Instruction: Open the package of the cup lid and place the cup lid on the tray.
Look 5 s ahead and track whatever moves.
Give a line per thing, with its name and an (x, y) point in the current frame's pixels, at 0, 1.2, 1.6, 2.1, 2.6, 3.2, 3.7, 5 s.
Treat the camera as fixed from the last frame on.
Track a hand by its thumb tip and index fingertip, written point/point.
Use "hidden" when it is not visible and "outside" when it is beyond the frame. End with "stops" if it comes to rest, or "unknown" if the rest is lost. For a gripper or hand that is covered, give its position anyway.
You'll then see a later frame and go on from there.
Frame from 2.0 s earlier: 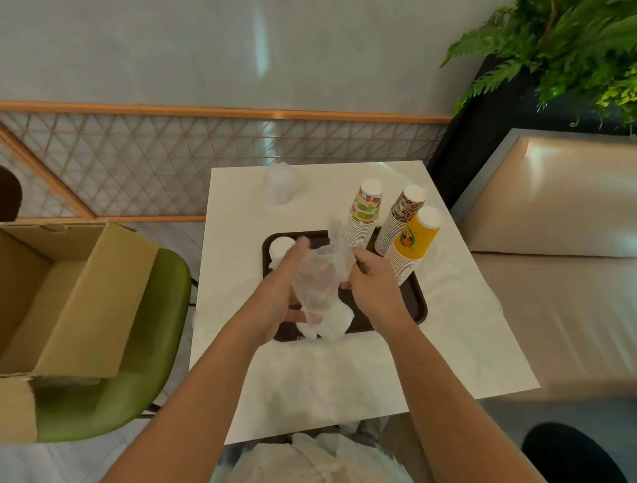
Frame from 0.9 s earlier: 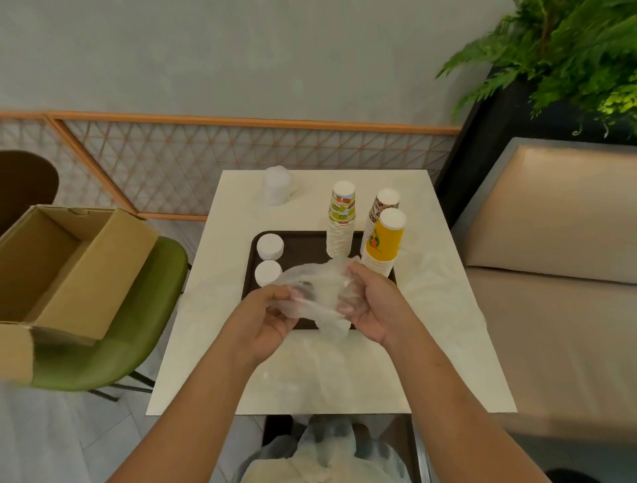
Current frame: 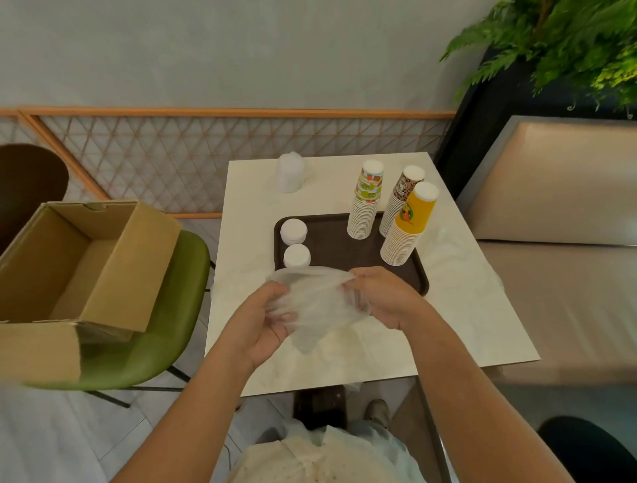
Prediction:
thin translucent plastic bag: (317, 303) (323, 300) (339, 286) (369, 267) (385, 259) (398, 257) (402, 256) (333, 272)
stack of white cup lids: hidden hidden hidden (375, 273) (393, 260) (403, 257) (413, 252) (397, 232)
left hand: (292, 290)/(294, 288) (321, 284)/(317, 287) (334, 280)/(342, 281) (381, 269)/(363, 266) (393, 257)/(376, 255) (406, 252)/(391, 246) (410, 254)/(390, 249) (340, 270)/(317, 272)
right hand: (341, 287)/(338, 293) (338, 275)/(334, 278) (357, 257)/(348, 260) (386, 237)/(387, 242) (398, 255)/(393, 256) (402, 257)/(396, 253) (411, 256)/(404, 254) (395, 231)/(382, 212)

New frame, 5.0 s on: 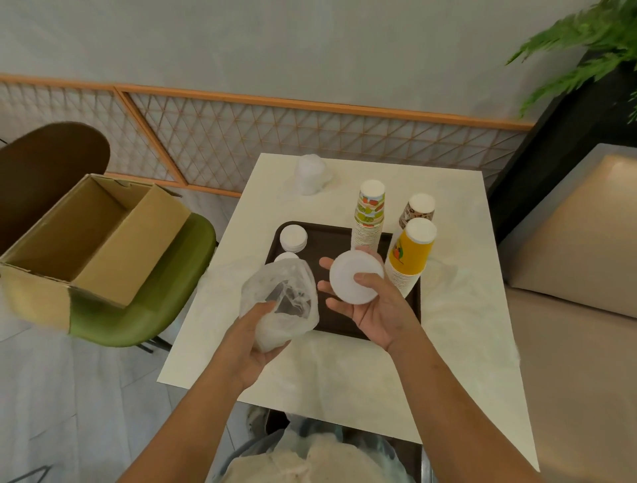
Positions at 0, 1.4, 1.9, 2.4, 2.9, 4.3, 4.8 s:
thin translucent plastic bag: (280, 302) (215, 281) (214, 280) (214, 274) (212, 275) (247, 290) (266, 287)
stack of white cup lids: (355, 276) (298, 293) (296, 294) (291, 295) (288, 296) hidden hidden
left hand: (278, 304)/(270, 295) (207, 281)/(208, 279) (207, 279)/(209, 279) (206, 274)/(208, 274) (205, 275)/(207, 274) (238, 283)/(251, 279) (263, 283)/(276, 275)
right hand: (348, 276)/(349, 248) (291, 305)/(298, 283) (281, 306)/(313, 276) (277, 303)/(309, 283) (273, 300)/(309, 281) (234, 299)/(248, 285) (255, 302)/(267, 275)

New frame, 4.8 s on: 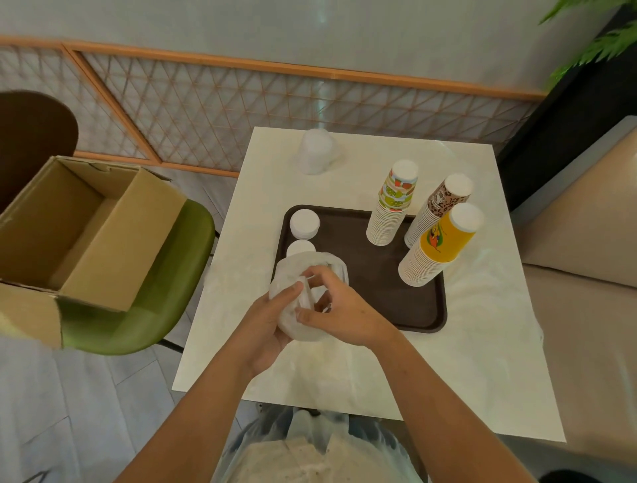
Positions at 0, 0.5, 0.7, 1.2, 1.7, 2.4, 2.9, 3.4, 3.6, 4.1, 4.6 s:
thin translucent plastic bag: (302, 289) (312, 284) (314, 286) (312, 295) (303, 299) (266, 288) (278, 286) (297, 279) (305, 280) (314, 278) (303, 268)
stack of white cup lids: (307, 294) (325, 287) (328, 291) (347, 292) (322, 299) (349, 290) (345, 293) hidden hidden hidden (353, 297)
stack of white cup lids: hidden hidden hidden hidden hidden hidden hidden hidden hidden (324, 289) (355, 261)
left hand: (301, 285)/(309, 273) (307, 279)/(315, 271) (309, 279)/(318, 273) (303, 280)/(309, 277) (303, 287)/(303, 279) (248, 276)/(260, 272) (263, 271)/(270, 268) (278, 258)/(298, 261) (283, 260)/(300, 260) (292, 256)/(316, 265) (277, 256)/(286, 254)
right hand: (293, 307)/(300, 274) (309, 303)/(321, 267) (311, 308)/(323, 270) (327, 290)/(344, 268) (295, 302)/(317, 275) (335, 302)/(359, 275) (335, 306)/(346, 275) (306, 286)/(307, 271) (304, 290)/(311, 260) (313, 299)/(317, 273) (359, 255)/(360, 246)

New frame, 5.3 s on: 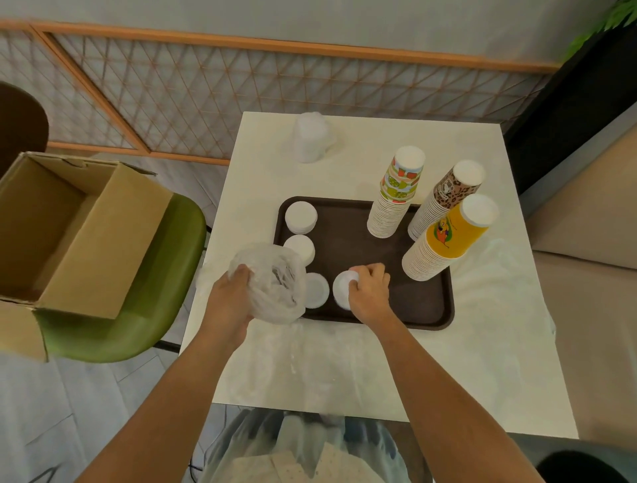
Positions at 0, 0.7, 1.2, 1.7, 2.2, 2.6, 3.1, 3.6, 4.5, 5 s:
thin translucent plastic bag: (271, 282) (263, 286) (260, 288) (280, 287) (339, 265) (387, 277) (394, 270) (354, 317) (361, 330) (364, 324)
left hand: (244, 265)/(254, 261) (236, 272)/(244, 266) (234, 273)/(240, 269) (251, 262)/(263, 260) (340, 268)/(354, 254) (393, 276)/(390, 275) (344, 253)/(363, 260) (301, 276)/(279, 253) (307, 294)/(321, 283) (297, 298)/(299, 300)
right hand: (353, 281)/(354, 269) (335, 306)/(346, 274) (331, 303)/(347, 268) (339, 285)/(353, 258) (354, 256)/(346, 248) (407, 258)/(396, 268) (416, 275)/(407, 260) (437, 321)/(426, 313) (424, 339)/(408, 310) (461, 321)/(454, 292)

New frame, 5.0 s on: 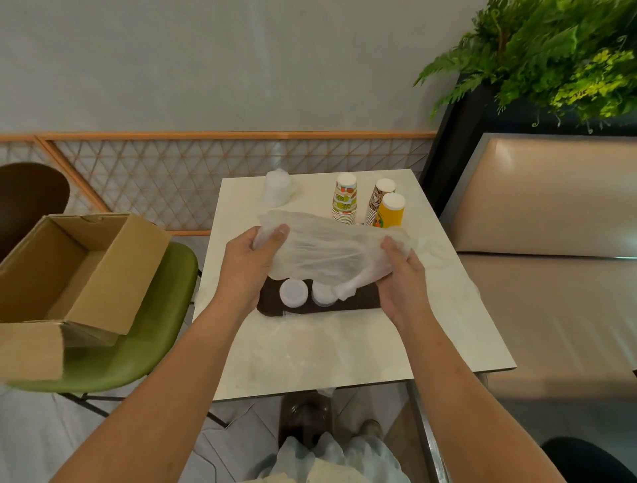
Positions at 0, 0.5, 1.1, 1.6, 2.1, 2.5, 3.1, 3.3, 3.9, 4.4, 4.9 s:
thin translucent plastic bag: (328, 251) (326, 269) (367, 326) (418, 325) (429, 322) (433, 325) (418, 336) (421, 334) (418, 334) (415, 333) (411, 333)
left hand: (287, 227)/(288, 235) (277, 237)/(279, 249) (311, 294)/(310, 295) (364, 309)/(356, 316) (394, 313)/(375, 301) (408, 339)/(393, 320) (410, 345)/(395, 319) (411, 343)/(396, 318) (409, 326)/(386, 316) (403, 325)/(379, 311) (383, 318)/(374, 306)
right hand: (384, 242)/(380, 233) (390, 248)/(378, 248) (422, 294)/(415, 285) (461, 290)/(464, 302) (454, 282)/(461, 289) (451, 290)/(455, 278) (423, 331)/(413, 309) (437, 320)/(429, 298) (423, 311)/(413, 296) (418, 308)/(412, 289) (419, 311)/(412, 294)

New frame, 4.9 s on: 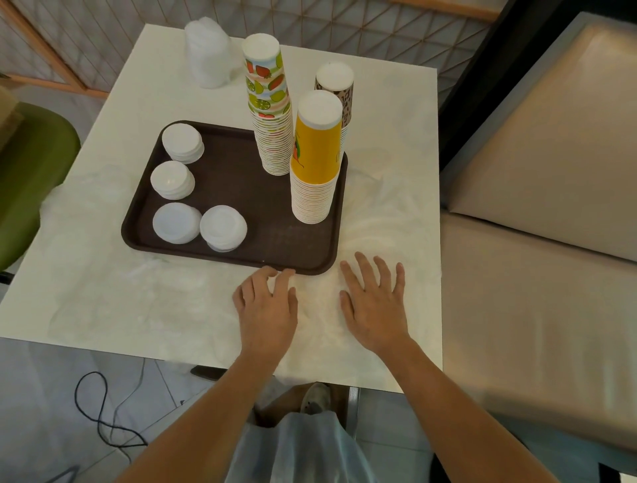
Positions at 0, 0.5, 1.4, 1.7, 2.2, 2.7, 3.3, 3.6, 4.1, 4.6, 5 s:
thin translucent plastic bag: (324, 317) (319, 316) (319, 319) (267, 314) (267, 314) (267, 314) (267, 314) hidden hidden hidden hidden
plastic-wrapped pack of cup lids: (209, 53) (209, 53) (209, 53) (209, 53) (209, 53) (209, 53) (209, 53) (209, 53) (209, 53) (207, 47) (186, 37)
left hand: (288, 290)/(283, 272) (288, 275)/(287, 268) (293, 305)/(280, 286) (286, 315)/(273, 291) (195, 289)/(184, 253) outside outside outside (155, 4)/outside (176, 20)/(179, 22) (142, 1)/(158, 2)
right hand: (344, 292)/(348, 265) (340, 287)/(343, 261) (342, 292)/(346, 262) (344, 297)/(353, 265) (280, 282)/(288, 243) (87, 200)/(112, 153) (51, 53)/(78, 6) (127, 26)/(159, 3) (199, 26)/(231, 33) (199, 33)/(233, 50) (176, 33)/(211, 37)

